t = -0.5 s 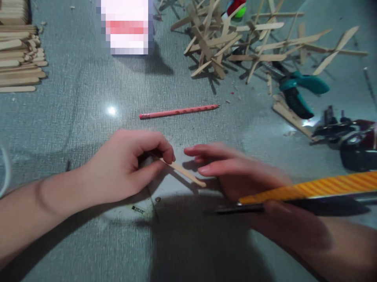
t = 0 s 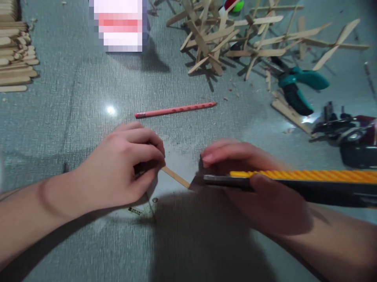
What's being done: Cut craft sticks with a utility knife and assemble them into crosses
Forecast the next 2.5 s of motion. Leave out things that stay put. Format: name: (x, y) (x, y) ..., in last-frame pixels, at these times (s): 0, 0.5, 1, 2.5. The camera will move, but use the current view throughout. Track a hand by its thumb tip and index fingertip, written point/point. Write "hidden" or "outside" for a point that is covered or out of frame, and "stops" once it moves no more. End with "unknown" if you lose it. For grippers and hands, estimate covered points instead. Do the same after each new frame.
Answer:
yellow and black utility knife: (295, 184) (290, 187) (289, 189) (294, 193)
left hand: (155, 164)/(167, 173) (158, 161)/(164, 170) (162, 161)/(165, 170) (165, 165)/(169, 172)
right hand: (250, 177)/(208, 169) (233, 174)/(199, 173) (233, 179)/(202, 177) (222, 178)/(215, 174)

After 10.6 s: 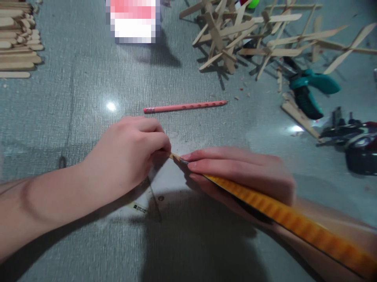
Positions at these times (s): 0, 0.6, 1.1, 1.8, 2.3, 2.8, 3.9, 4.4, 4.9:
wooden craft stick: (174, 157) (175, 158) (174, 159) (175, 160) (176, 160) (175, 159) (210, 209) (197, 205) (179, 161)
yellow and black utility knife: (280, 215) (280, 215) (281, 214) (267, 204) (266, 205) (267, 226) hidden hidden outside
left hand: (160, 146)/(165, 157) (161, 148)/(163, 157) (162, 148)/(165, 157) (158, 148)/(164, 160) (157, 149)/(164, 159) (162, 148)/(164, 157) (188, 198)/(189, 208) (164, 215)/(166, 211) (174, 182)/(170, 177)
right hand: (193, 177)/(187, 177) (196, 178)/(188, 179) (201, 181)/(192, 183) (197, 177)/(189, 179) (197, 178)/(188, 181) (193, 182)/(181, 184) unknown

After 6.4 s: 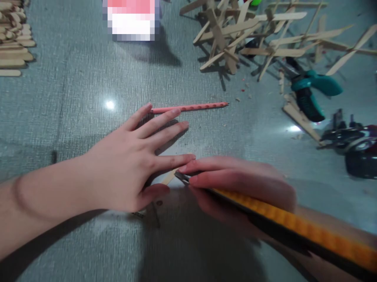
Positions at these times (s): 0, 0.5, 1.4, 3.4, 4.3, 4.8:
yellow and black utility knife: (280, 222) (278, 223) (278, 226) (274, 237) (268, 235) (253, 247)
right hand: (193, 189)/(190, 196) (193, 189)/(189, 199) (190, 192)/(187, 199) (191, 195)/(182, 198) (191, 195)/(184, 195) (185, 197)/(187, 213)

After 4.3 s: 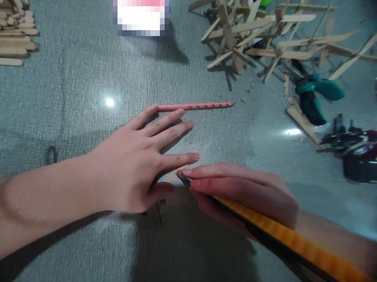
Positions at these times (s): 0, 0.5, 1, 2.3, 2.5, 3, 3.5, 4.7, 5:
wooden craft stick: (173, 177) (173, 176) (174, 176) (184, 179) (184, 180) (183, 179) (184, 180) (187, 178) (187, 177)
yellow and black utility knife: (277, 235) (261, 247) (286, 241) (308, 230) (307, 228) (303, 234) (306, 230) (312, 229) (318, 211)
left hand: (169, 185)/(198, 157) (168, 184)/(197, 157) (166, 184)/(197, 158) (176, 168)/(176, 179) (174, 168)/(176, 181) (174, 168)/(174, 183) (172, 166)/(175, 181) (177, 167)/(177, 176) (176, 169)/(173, 176)
right hand: (196, 194)/(190, 194) (190, 195)/(192, 212) (195, 194)/(195, 198) (201, 198)/(205, 199) (203, 195)/(204, 201) (202, 201)/(201, 205) (206, 195)/(204, 203) (206, 198)/(211, 200) (223, 185)/(231, 193)

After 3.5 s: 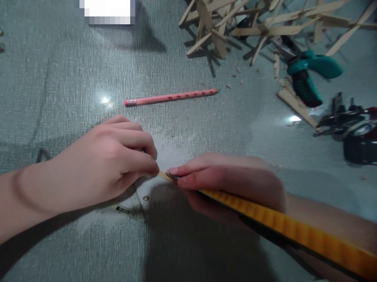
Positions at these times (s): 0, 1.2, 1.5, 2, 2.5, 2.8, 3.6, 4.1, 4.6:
yellow and black utility knife: (276, 220) (283, 218) (287, 199) (280, 199) (277, 220) (277, 225) (279, 245) (275, 233) (271, 256)
left hand: (150, 162)/(156, 178) (155, 163)/(158, 172) (154, 165)/(153, 172) (154, 177)/(152, 181) (160, 178)/(157, 179) (157, 176)/(153, 182) (150, 167)/(151, 187) (149, 166)/(156, 183) (149, 168)/(156, 183)
right hand: (185, 190)/(179, 198) (185, 192)/(186, 195) (199, 178)/(202, 186) (199, 179)/(198, 186) (183, 195)/(180, 197) (181, 194)/(177, 200) (184, 209)/(181, 212) (183, 196)/(174, 204) (180, 203)/(176, 211)

